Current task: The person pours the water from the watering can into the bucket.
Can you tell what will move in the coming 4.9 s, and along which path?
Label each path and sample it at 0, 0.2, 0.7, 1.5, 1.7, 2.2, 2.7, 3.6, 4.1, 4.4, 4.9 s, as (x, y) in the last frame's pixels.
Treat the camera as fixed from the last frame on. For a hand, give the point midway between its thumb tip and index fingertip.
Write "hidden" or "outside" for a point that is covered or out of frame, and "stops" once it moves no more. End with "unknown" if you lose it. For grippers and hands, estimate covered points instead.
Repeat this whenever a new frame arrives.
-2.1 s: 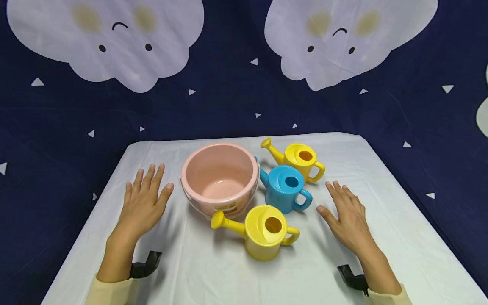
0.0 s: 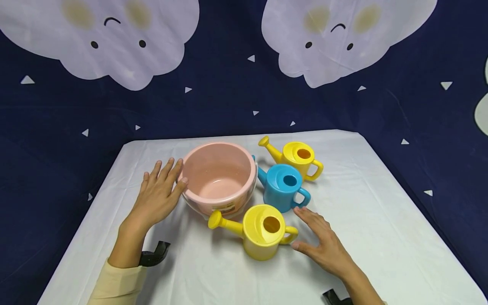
right hand: (294, 229) (292, 229) (288, 231) (285, 229) (285, 229) (283, 230) (284, 231) (285, 232) (285, 231) (286, 231) (291, 229)

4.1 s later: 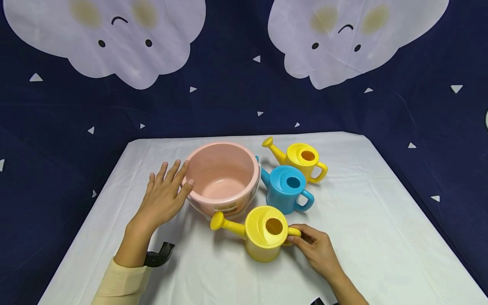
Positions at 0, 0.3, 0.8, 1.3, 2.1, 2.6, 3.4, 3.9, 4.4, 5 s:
yellow watering can: (265, 234) (266, 234) (270, 235) (275, 231) (285, 229) (288, 219) (297, 201) (300, 192) (299, 182) (295, 168)
right hand: (288, 233) (289, 233) (293, 231) (299, 228) (311, 224) (314, 216) (325, 197) (330, 188) (328, 175) (324, 159)

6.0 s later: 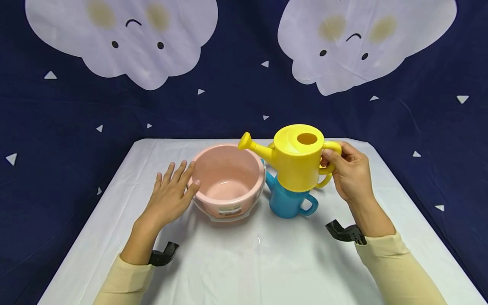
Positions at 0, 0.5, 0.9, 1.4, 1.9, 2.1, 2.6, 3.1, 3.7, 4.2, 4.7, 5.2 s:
yellow watering can: (298, 158) (294, 154) (292, 153) (293, 150) (293, 149) (292, 148) (290, 147) (288, 147) (285, 146) (286, 147) stops
right hand: (325, 148) (320, 144) (319, 143) (320, 139) (319, 135) (319, 134) (316, 131) (312, 130) (305, 128) (305, 128) (304, 126) (303, 124)

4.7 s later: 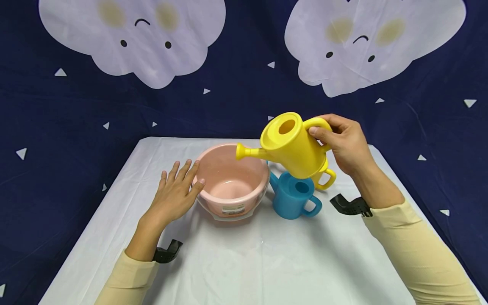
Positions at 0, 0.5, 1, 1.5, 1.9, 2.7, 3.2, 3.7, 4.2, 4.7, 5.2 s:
right hand: (310, 127) (309, 125) (308, 124) (306, 122) (303, 122) (301, 121) (301, 121) (300, 120) (297, 121) stops

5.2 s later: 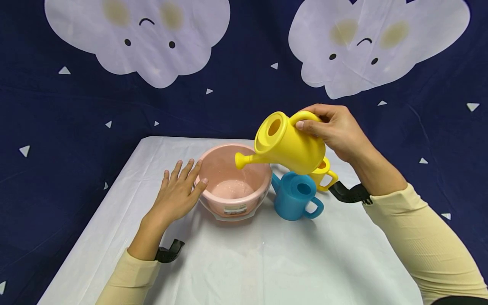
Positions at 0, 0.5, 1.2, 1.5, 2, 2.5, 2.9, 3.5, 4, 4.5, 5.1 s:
right hand: (297, 123) (296, 123) (295, 122) (294, 121) (293, 121) (291, 121) (290, 120) (286, 119) (286, 119) (282, 119) (281, 118)

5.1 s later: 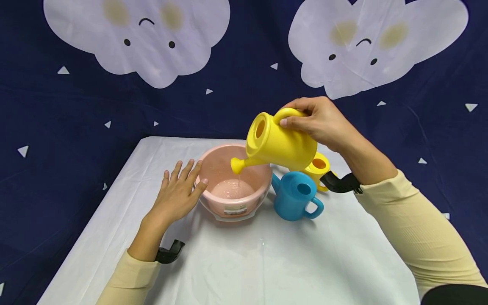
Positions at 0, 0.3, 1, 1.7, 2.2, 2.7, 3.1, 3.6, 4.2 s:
right hand: (281, 118) (280, 119) (277, 120) (272, 120) (269, 121) (267, 121) (266, 121) (269, 121) (283, 120)

